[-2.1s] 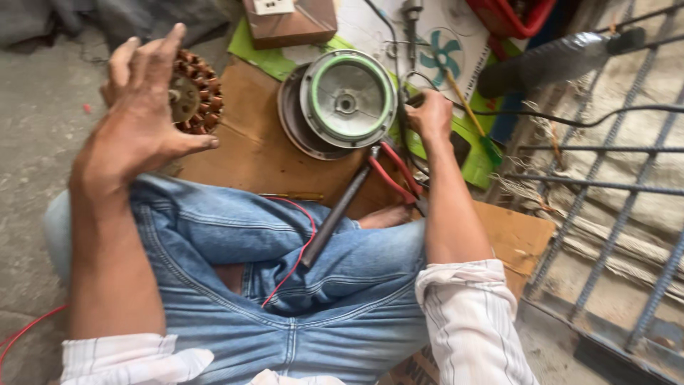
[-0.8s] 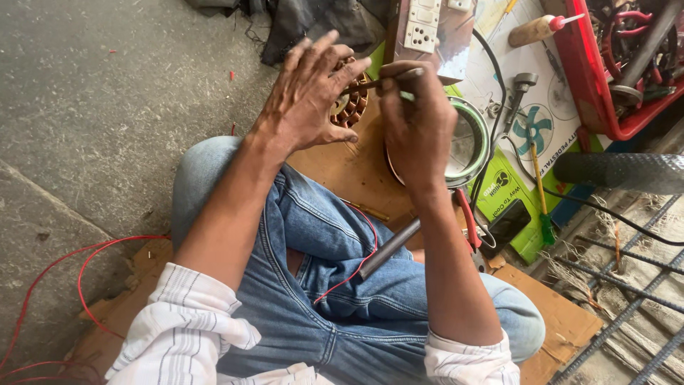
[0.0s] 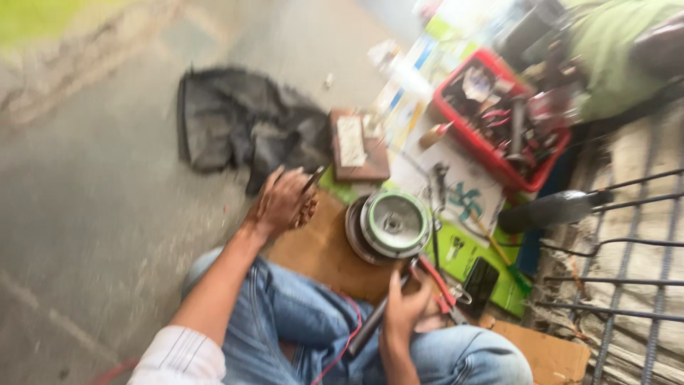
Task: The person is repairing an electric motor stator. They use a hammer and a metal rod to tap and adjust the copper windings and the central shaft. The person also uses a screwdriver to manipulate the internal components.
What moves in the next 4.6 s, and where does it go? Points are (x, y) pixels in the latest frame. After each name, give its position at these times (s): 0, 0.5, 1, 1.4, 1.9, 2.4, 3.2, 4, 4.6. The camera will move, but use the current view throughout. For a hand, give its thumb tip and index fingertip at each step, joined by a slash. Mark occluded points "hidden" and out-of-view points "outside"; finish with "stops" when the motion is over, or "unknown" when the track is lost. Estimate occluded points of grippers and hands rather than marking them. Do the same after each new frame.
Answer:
long thin metal rod: (312, 181) (315, 178) (321, 188) (328, 188) (324, 185) (322, 186) (321, 186) (321, 183) (313, 180)
hammer with dark metal handle: (376, 319) (401, 319) (357, 223) (372, 222) (413, 210) (396, 202) (464, 203) (431, 200) (403, 226)
left hand: (308, 192)/(311, 177) (311, 192)/(317, 185) (313, 198)/(318, 184) (316, 195)/(319, 184) (315, 193)/(318, 181) (313, 197)/(319, 183) (314, 197)/(322, 188) (315, 194)/(321, 180) (313, 188)/(312, 176)
right hand: (395, 268)/(417, 262) (408, 293)/(395, 296) (363, 267)/(392, 216) (372, 254)/(380, 205) (401, 252)/(437, 209) (389, 238)/(421, 193) (425, 244)/(458, 200) (429, 243)/(452, 192) (396, 224)/(417, 188)

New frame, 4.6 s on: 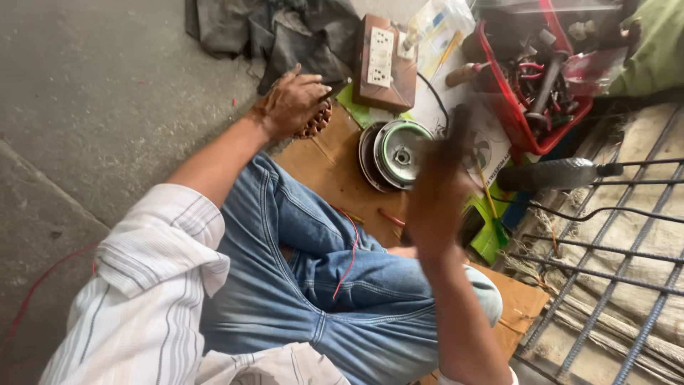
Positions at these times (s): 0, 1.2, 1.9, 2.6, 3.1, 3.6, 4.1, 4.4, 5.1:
copper-wound motor stator with shaft: (307, 113) (299, 107) (293, 107) (290, 109) (290, 109) (286, 107) (288, 106) (288, 106) (280, 105)
long thin metal rod: (332, 92) (318, 84) (314, 85) (309, 83) (310, 85) (308, 85) (310, 80) (309, 84) (300, 80)
hammer with dark metal handle: (454, 144) (480, 111) (383, 145) (516, 89) (473, 97) (388, 120) (367, 144) (471, 86) (368, 139)
left hand: (330, 101)/(332, 88) (324, 92)/(322, 79) (318, 93)/(318, 76) (312, 96)/(313, 83) (316, 94)/(316, 82) (314, 96)/(315, 82) (314, 92)/(313, 77) (314, 94)/(314, 78) (306, 90)/(307, 75)
right hand: (435, 146)/(472, 110) (450, 144)/(483, 99) (376, 153)/(381, 105) (453, 133)/(506, 83) (402, 131)/(420, 87) (375, 132)/(393, 80) (363, 143)/(375, 101) (418, 129)/(457, 77) (363, 149)/(381, 93)

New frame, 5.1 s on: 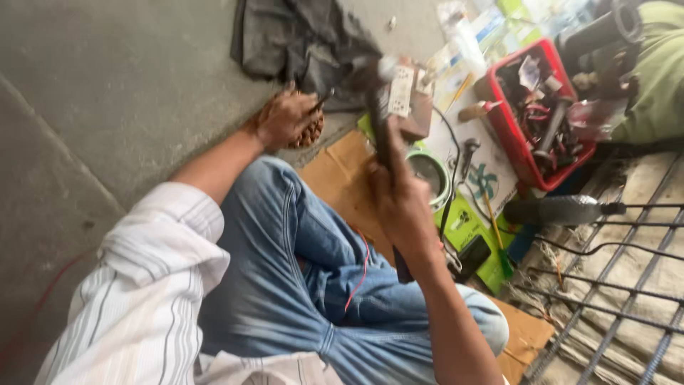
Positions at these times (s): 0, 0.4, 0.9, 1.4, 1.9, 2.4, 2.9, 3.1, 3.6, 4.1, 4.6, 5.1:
copper-wound motor stator with shaft: (300, 124) (301, 127) (296, 125) (295, 128) (294, 123) (261, 104) (290, 124) (293, 128) (294, 130) (297, 137) (301, 141) (295, 139)
long thin metal rod: (321, 103) (322, 107) (316, 101) (317, 108) (304, 103) (247, 71) (299, 103) (308, 101) (300, 94) (339, 107) (329, 118) (316, 126)
hammer with dark metal handle: (385, 155) (380, 150) (381, 150) (413, 137) (407, 175) (359, 258) stops
left hand: (325, 112)/(327, 99) (324, 118)/(324, 103) (319, 111)/(318, 98) (321, 115)/(323, 103) (313, 110)/(313, 94) (264, 74)/(266, 80) (302, 111)/(300, 98) (306, 120)/(306, 102) (304, 171)/(293, 90) (307, 178)/(291, 108) (309, 176)/(318, 112) (311, 134)/(323, 116)
right hand: (377, 166)/(397, 116) (366, 159)/(377, 107) (370, 161)/(383, 108) (400, 157)/(421, 106) (397, 184)/(422, 141) (348, 265)/(349, 242) (329, 155)/(365, 118) (311, 93)/(320, 69) (299, 95)/(300, 89) (353, 105)/(349, 96) (338, 117)/(336, 110) (348, 161)/(367, 138)

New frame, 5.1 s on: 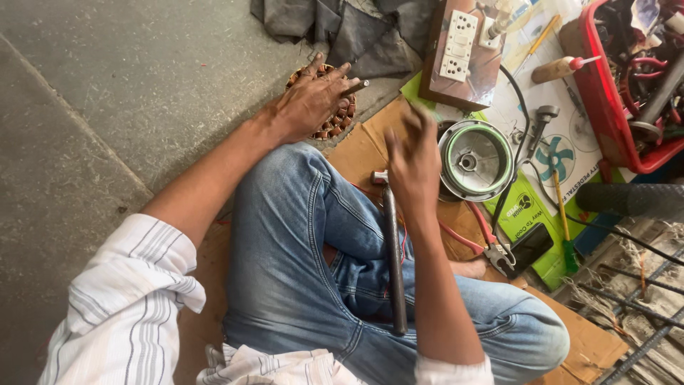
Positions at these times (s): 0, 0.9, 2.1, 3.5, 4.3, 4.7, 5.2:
long thin metal rod: (351, 90) (359, 79) (355, 81) (359, 86) (366, 78) (364, 74) (361, 74)
hammer with dark metal handle: (393, 248) (439, 148) (403, 124) (427, 203) (562, 107) (550, 102) (571, 136)
left hand: (345, 99)/(359, 77) (351, 95)/(357, 75) (351, 86)/(357, 72) (358, 95)/(349, 90) (359, 94)/(356, 82) (359, 92)/(350, 85) (358, 90)/(349, 85)
right hand: (388, 135)/(412, 106) (435, 165)/(452, 120) (395, 134)/(413, 95) (405, 185)/(429, 152) (483, 122)/(555, 50) (494, 136)/(573, 65) (473, 130)/(540, 65)

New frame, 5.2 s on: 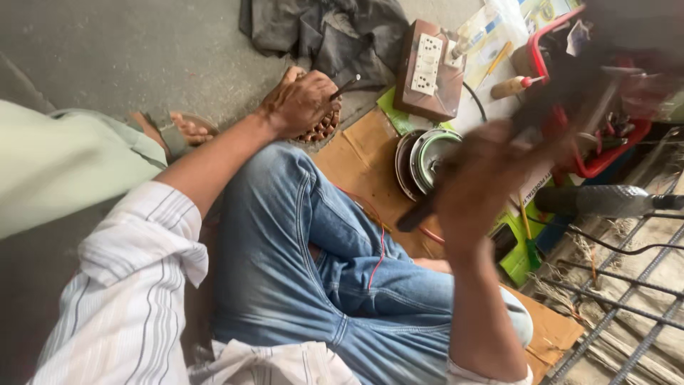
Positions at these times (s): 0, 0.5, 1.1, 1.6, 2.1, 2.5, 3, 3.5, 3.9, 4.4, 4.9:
copper-wound motor stator with shaft: (313, 115) (314, 119) (313, 114) (304, 114) (293, 90) (289, 106) (289, 106) (295, 99) (306, 84) (418, 152) (400, 145)
long thin metal rod: (343, 89) (340, 89) hidden hidden (269, 46) (248, 52) (230, 102) (214, 146) stops
hammer with dark metal handle: (513, 134) (410, 145) (417, 165) (414, 152) (408, 239) (372, 245) stops
small metal bearing ring: hidden hidden hidden hidden (304, 118) (301, 119) (301, 119) (305, 114) (304, 114) (402, 154) (489, 178)
left hand: (340, 104)/(332, 99) (340, 101)/(331, 95) (333, 100)/(333, 85) (326, 99)/(324, 92) (284, 42)/(284, 45) (214, 10)/(233, 18) (204, 69)/(182, 38) (276, 143)/(295, 62) (303, 114)/(299, 49) (382, 139)/(393, 135) (366, 128)/(372, 131)
right hand: (440, 132)/(489, 80) (405, 131)/(430, 84) (392, 146)/(410, 96) (403, 152)/(410, 135) (400, 214)/(422, 183) (359, 239)/(357, 216) (355, 236)/(365, 208) (360, 233)/(369, 207) (363, 230)/(374, 205) (401, 192)/(443, 141) (474, 172)/(482, 164)

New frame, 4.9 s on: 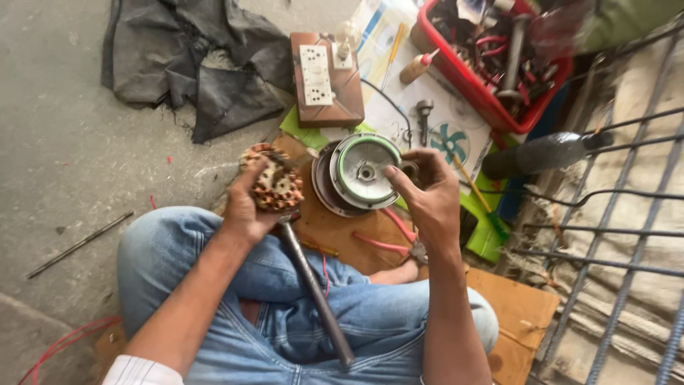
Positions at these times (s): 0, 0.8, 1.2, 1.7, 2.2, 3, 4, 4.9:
copper-wound motor stator with shaft: (273, 179) (240, 161) (247, 168) (272, 177) (269, 172) (253, 157) (242, 162) (288, 183)
small metal bearing ring: (409, 169) (420, 61) (424, 167) (423, 164) (422, 162) (442, 132) hidden hidden
left hand: (264, 160)/(278, 158) (240, 147)/(257, 147) (233, 150)/(250, 147) (221, 155)/(242, 151) (221, 156)/(239, 152) (228, 153)/(244, 150) (235, 152)/(252, 152) (280, 164)/(301, 161)
right hand: (383, 172)/(392, 160) (397, 56)/(409, 42) (423, 168)/(423, 153) (502, 159)/(498, 157) (423, 169)/(420, 164) (434, 119)/(434, 125) (400, 92)/(397, 80) (348, 200)/(360, 167)

